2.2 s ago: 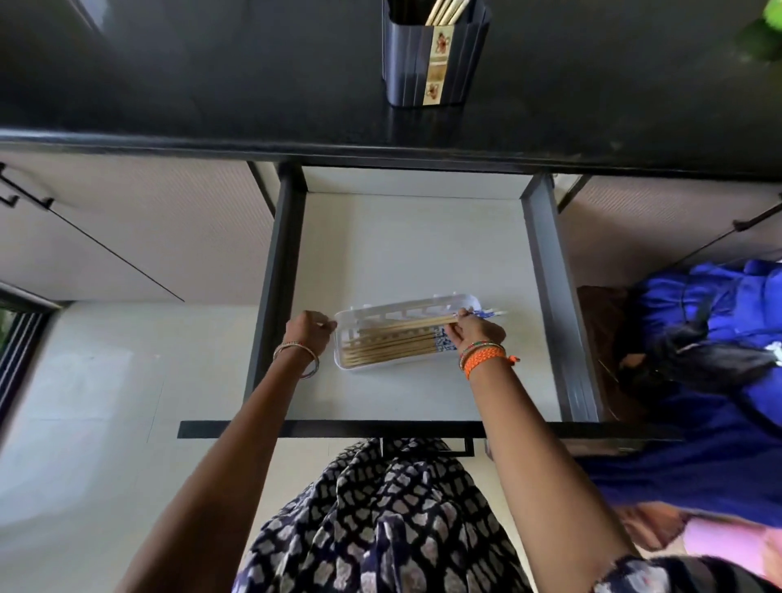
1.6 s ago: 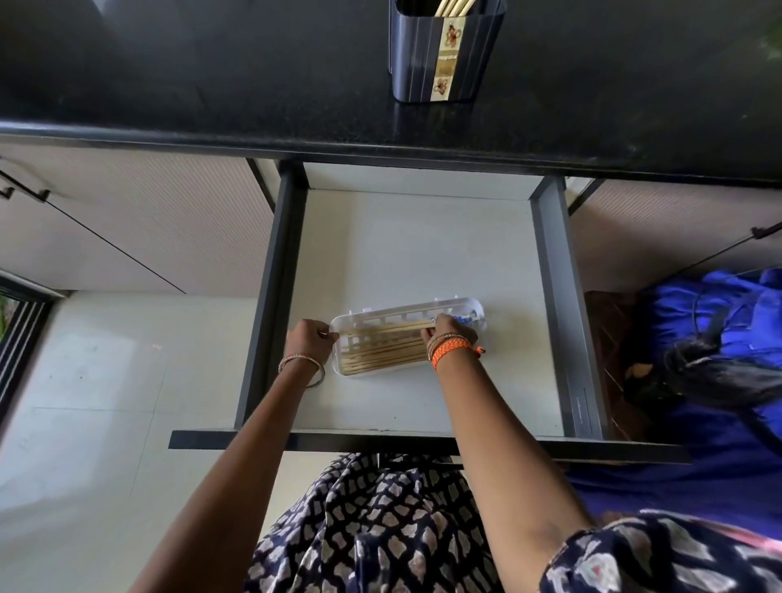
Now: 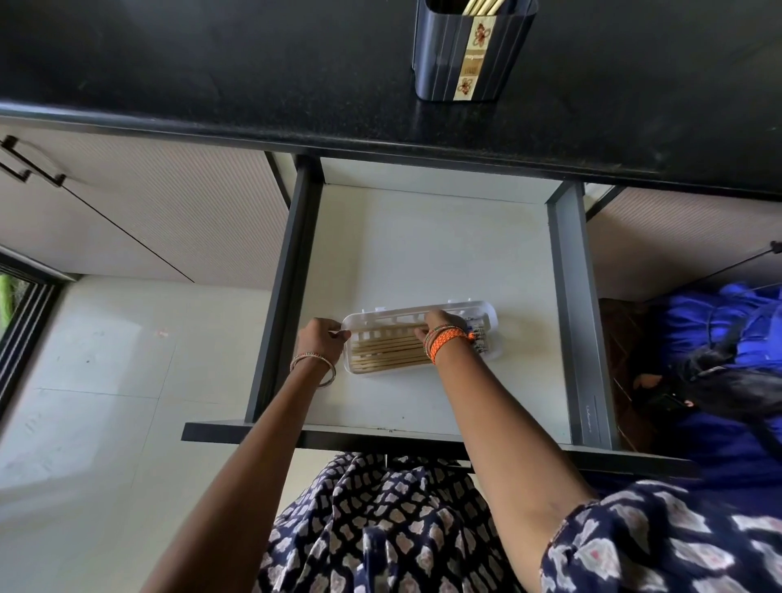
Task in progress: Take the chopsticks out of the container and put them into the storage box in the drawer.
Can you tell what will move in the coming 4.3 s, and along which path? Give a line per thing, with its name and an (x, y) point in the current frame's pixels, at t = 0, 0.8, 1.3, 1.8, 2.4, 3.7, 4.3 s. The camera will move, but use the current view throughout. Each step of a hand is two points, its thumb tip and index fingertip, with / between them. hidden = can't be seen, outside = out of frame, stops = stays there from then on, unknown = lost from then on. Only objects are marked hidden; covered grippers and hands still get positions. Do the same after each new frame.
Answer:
wooden chopsticks with blue-white ends: hidden hidden outside outside (422, 327) hidden hidden
left hand: (347, 334)/(343, 331) (442, 16)/outside (447, 14)/(449, 13) outside (334, 310)/(337, 315) (358, 223)/(360, 218) (438, 22)/(445, 8)
right hand: (428, 326)/(433, 318) outside/(540, 11) outside outside (480, 315)/(481, 318) (498, 201)/(497, 192) outside

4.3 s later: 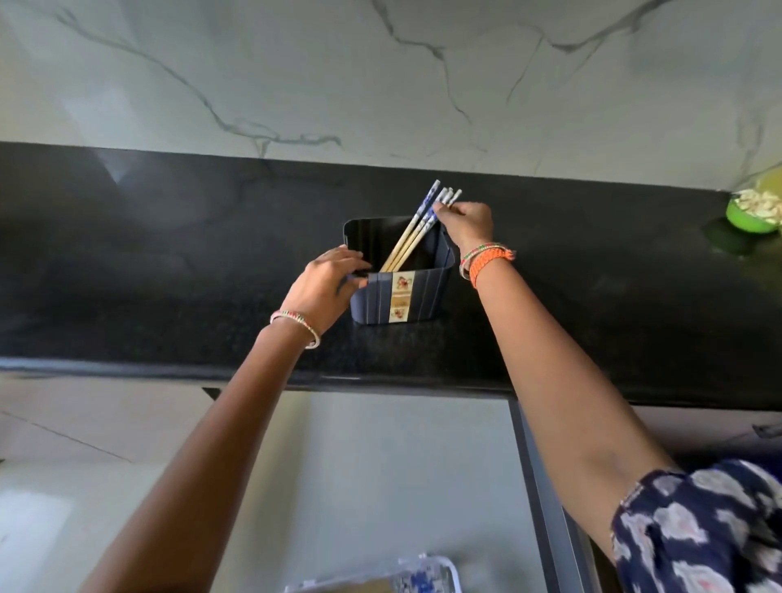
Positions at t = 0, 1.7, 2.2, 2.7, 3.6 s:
wooden chopsticks with blue-white ends: (423, 234) outside outside outside hidden
clear plastic storage box: (379, 581) (379, 581) outside outside outside
left hand: (359, 278)/(366, 263) outside outside outside (353, 277)/(358, 241)
right hand: (434, 205)/(445, 224) outside (395, 589)/(393, 589) (402, 590)/outside (460, 219)/(461, 232)

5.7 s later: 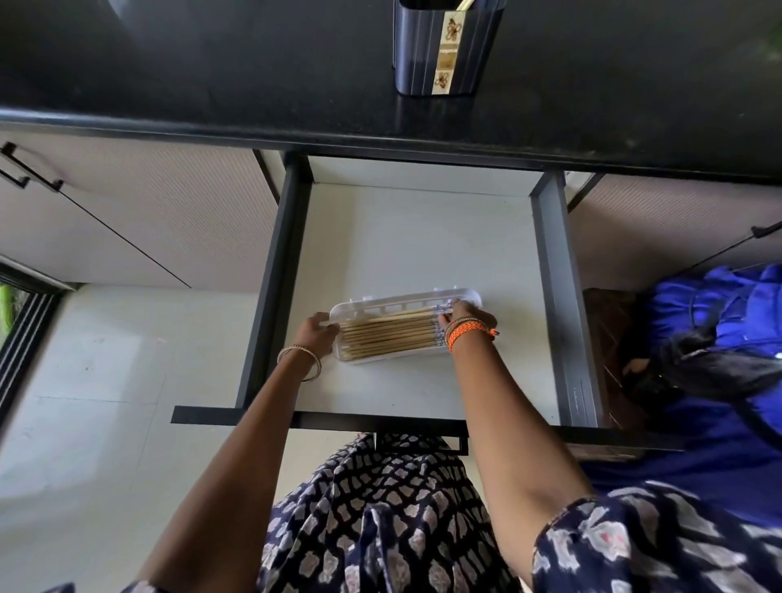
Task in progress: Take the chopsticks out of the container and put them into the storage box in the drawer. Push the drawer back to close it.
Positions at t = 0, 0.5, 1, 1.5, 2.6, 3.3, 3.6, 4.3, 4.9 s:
wooden chopsticks with blue-white ends: (464, 5) (464, 5) (464, 5) (468, 9) (476, 101) (404, 323) hidden hidden hidden
clear plastic storage box: (406, 325) (404, 326) (405, 335) (405, 335) (405, 335) (404, 326) (404, 322) (417, 359) (417, 359)
kitchen drawer with dark sides: (420, 296) (420, 296) (420, 296) (420, 296) (420, 296) (420, 296) (420, 296) (419, 288) (421, 222)
left hand: (336, 332)/(334, 323) (335, 328)/(339, 324) (359, 171)/(367, 154) (418, 15)/(424, 0) (350, 152)/(361, 149) (336, 336)/(341, 337) (332, 329)/(334, 326) (379, 437)/(395, 407) (389, 250)/(397, 234)
right hand: (461, 307)/(464, 308) (463, 311)/(462, 302) (493, 135)/(481, 140) outside (568, 108)/(576, 101) (463, 310)/(458, 313) (463, 328)/(455, 324) (470, 441)/(436, 410) (462, 260)/(443, 248)

